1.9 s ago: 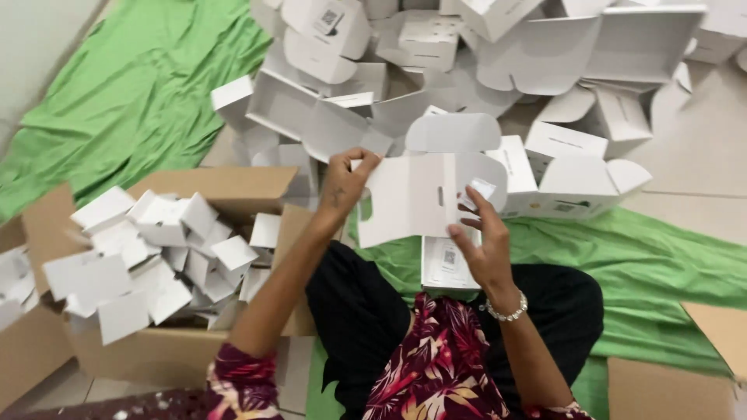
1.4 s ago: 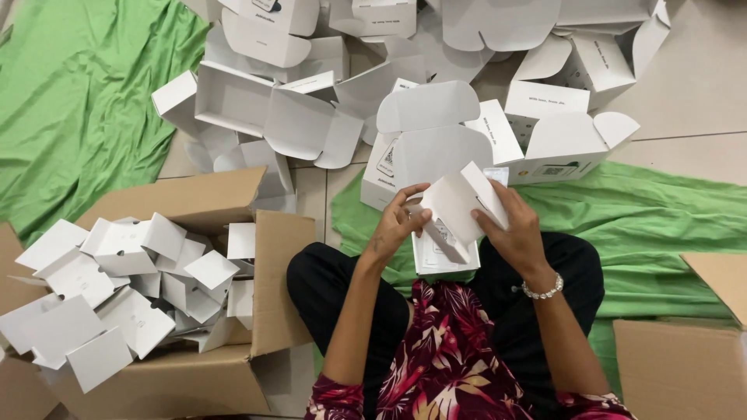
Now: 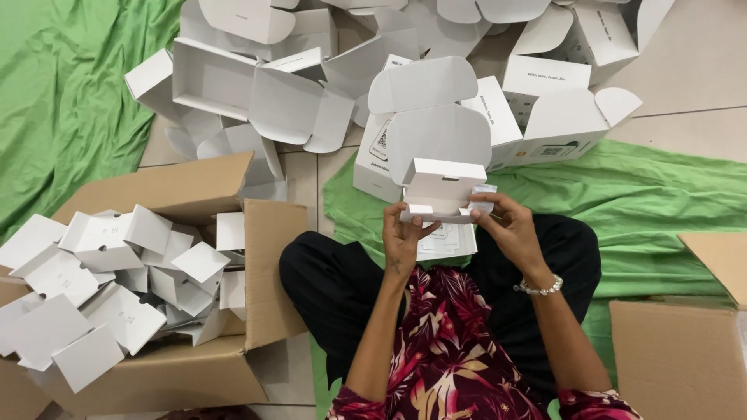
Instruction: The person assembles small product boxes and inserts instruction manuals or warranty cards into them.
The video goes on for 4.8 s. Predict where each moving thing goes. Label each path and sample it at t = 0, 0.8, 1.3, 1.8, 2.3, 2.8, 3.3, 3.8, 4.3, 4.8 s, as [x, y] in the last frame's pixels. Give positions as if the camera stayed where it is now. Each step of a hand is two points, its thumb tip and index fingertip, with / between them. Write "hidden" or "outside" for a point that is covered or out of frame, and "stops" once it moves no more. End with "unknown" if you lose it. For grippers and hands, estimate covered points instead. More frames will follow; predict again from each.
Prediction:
white cardboard insert with slot: [444, 191] [445, 209] [441, 205] [454, 199] [442, 211] [433, 212] stops
small white label packet: [483, 197] [472, 225] [468, 217] [519, 177] [468, 193] hidden hidden hidden hidden hidden
white notched cardboard insert: [201, 264] [201, 264] [201, 264] [201, 264] [201, 264] [201, 264] [201, 264] [201, 264] [210, 290] [285, 245]
left hand: [419, 217]/[411, 204] [426, 215]/[420, 201] [434, 218]/[417, 203] [447, 229]/[408, 185] [448, 222]/[416, 198] [449, 219]/[424, 218] [443, 230]/[442, 228] [372, 272]/[373, 260] [217, 294]/[188, 304] [232, 293]/[220, 278]
right hand: [474, 213]/[473, 197] [459, 240]/[457, 224] [456, 235]/[458, 220] [477, 208]/[501, 167] [455, 223]/[457, 194] [452, 207]/[445, 191] [456, 205]/[444, 194] [431, 230]/[423, 223] [299, 365]/[284, 357] [349, 280]/[356, 224]

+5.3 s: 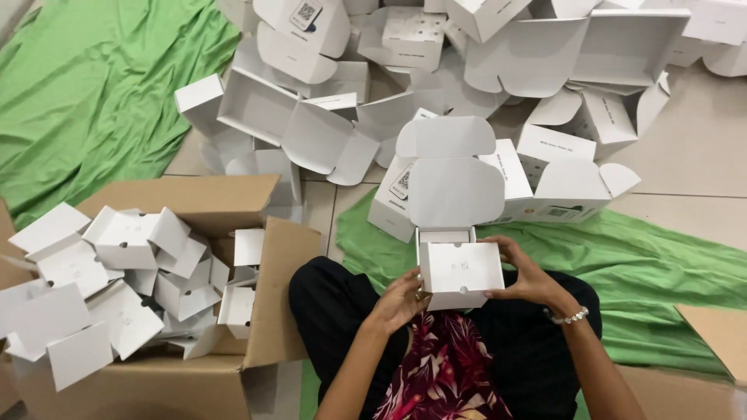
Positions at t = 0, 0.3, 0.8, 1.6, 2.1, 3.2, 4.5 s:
white product box with hinged lid: [451, 208] [451, 208] [451, 208] [451, 208] [451, 208] [466, 204] [459, 251]
white notched cardboard insert: [462, 270] [476, 265] [474, 265] [462, 243] [458, 242] [461, 241] hidden
left hand: [419, 278]/[425, 266] [443, 289]/[437, 225] [439, 292]/[431, 225] [433, 269]/[439, 220] [432, 263]/[434, 227] [435, 193]/[424, 185] [443, 259]/[439, 247]
right hand: [487, 297]/[487, 236] [500, 289]/[494, 233] [502, 288]/[495, 235] [480, 269]/[482, 219] [476, 262]/[479, 234] [509, 197]/[517, 198] [479, 264]/[487, 255]

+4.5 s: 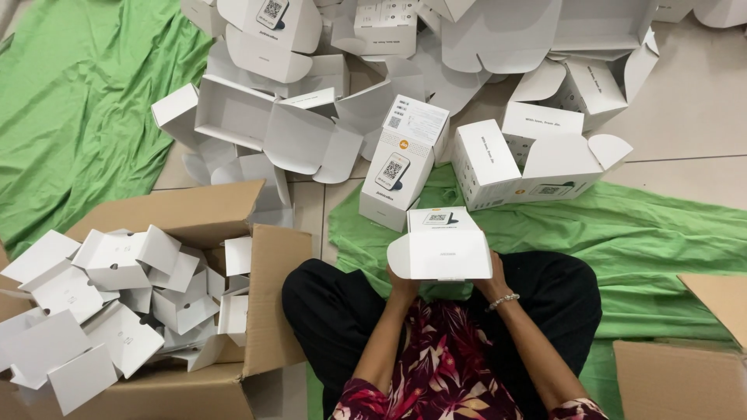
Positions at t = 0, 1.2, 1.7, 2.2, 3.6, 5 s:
white product box with hinged lid: [441, 245] [442, 253] [455, 242] [615, 207] outside hidden
left hand: [424, 255]/[419, 244] [427, 255]/[411, 250] [430, 258]/[415, 240] [527, 233]/[520, 212] [586, 212]/[599, 181] [454, 236]/[459, 228]
right hand: [461, 257]/[469, 246] [456, 261]/[472, 246] [478, 252]/[487, 231] [634, 239]/[633, 226] outside [524, 192]/[541, 170]

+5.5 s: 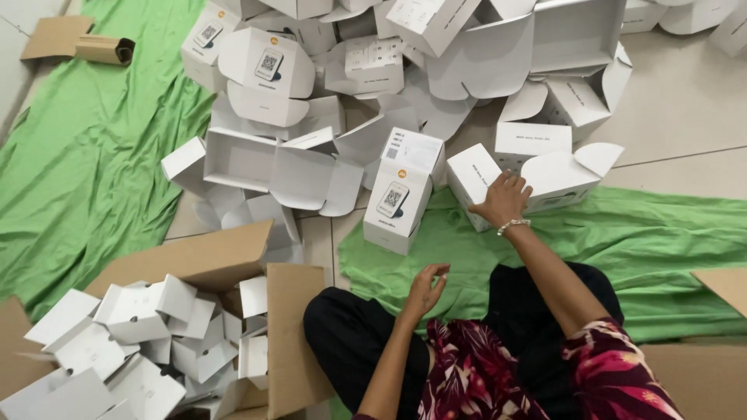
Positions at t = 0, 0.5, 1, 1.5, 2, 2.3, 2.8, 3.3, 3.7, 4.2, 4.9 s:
white product box with hinged lid: [525, 183] [455, 241] [496, 222] [479, 231] [448, 231] [459, 203] stops
white leaflet with QR code: hidden hidden hidden hidden hidden hidden hidden outside [668, 365] [607, 334] [628, 342]
left hand: [444, 273]/[446, 263] [377, 256]/[412, 237] [454, 258]/[435, 240] [441, 225]/[443, 248] [417, 241]/[424, 252] [442, 256]/[418, 242] [599, 289]/[622, 273] [594, 301]/[609, 290] [657, 353]/[653, 312] [597, 328]/[610, 315] [599, 334]/[625, 330]
right hand: [466, 210]/[506, 169] [501, 262]/[486, 235] [512, 251]/[512, 241] [501, 253]/[509, 242] [476, 253]/[470, 238] [528, 258]/[532, 246] outside outside outside outside outside

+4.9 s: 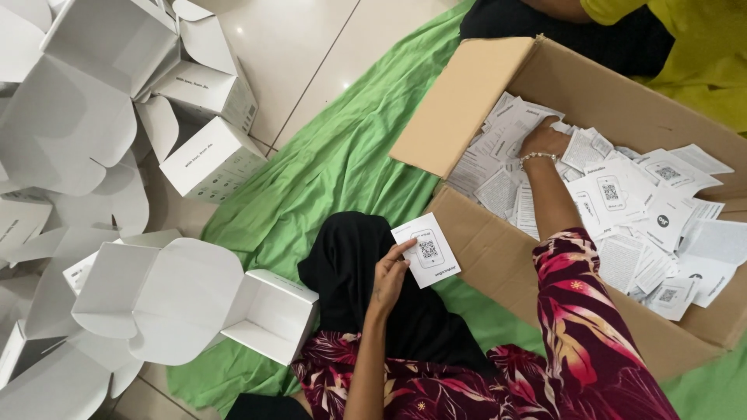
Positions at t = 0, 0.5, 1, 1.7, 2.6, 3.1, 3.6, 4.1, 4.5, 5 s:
white leaflet with QR code: [426, 250] [424, 253] [427, 289] [455, 276] [302, 290] [281, 316] hidden hidden hidden hidden
white booklet with round Jio logo: hidden hidden [424, 237] [443, 319] [351, 263] [318, 275] [324, 289] [319, 284] [322, 289] [321, 293]
small white label packet: hidden hidden hidden [586, 147] [376, 245] [340, 256] [306, 266] [310, 281] [311, 290] hidden
left hand: [408, 264]/[417, 243] [407, 266]/[415, 245] [374, 258]/[410, 254] [447, 298]/[443, 286] [335, 296]/[332, 291] [314, 312]/[305, 315] [308, 301]/[269, 304] [315, 289]/[284, 289] [304, 295]/[288, 289] [281, 326]/[273, 306]
right hand: [532, 140]/[562, 114] [544, 132]/[564, 123] [460, 239]/[448, 241] [603, 152]/[604, 144] [388, 243]/[377, 239] [316, 288]/[312, 274] [316, 298]/[303, 272] [322, 290]/[305, 279] [323, 295]/[301, 290] [316, 303]/[310, 298]

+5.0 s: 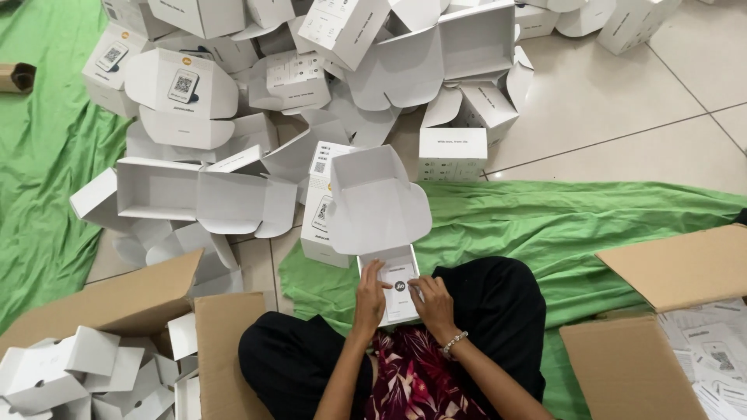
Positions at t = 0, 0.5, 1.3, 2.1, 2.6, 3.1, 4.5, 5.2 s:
small white label packet: hidden hidden hidden [406, 301] [491, 229] hidden hidden hidden
white cardboard insert with slot: hidden hidden hidden [312, 327] [408, 247] [409, 282] [398, 274] [400, 276]
left hand: [376, 281]/[383, 263] [196, 343]/[192, 328] outside [299, 348]/[304, 303] [399, 242]/[419, 241] [398, 261]/[413, 267] [412, 286]/[399, 280] [401, 289]/[399, 282]
right hand: [411, 291]/[411, 283] [398, 313]/[393, 311] [401, 325]/[394, 326] [409, 304]/[405, 294] [501, 235]/[492, 225] [420, 273]/[408, 254] [414, 265]/[413, 258] [417, 277]/[409, 271]

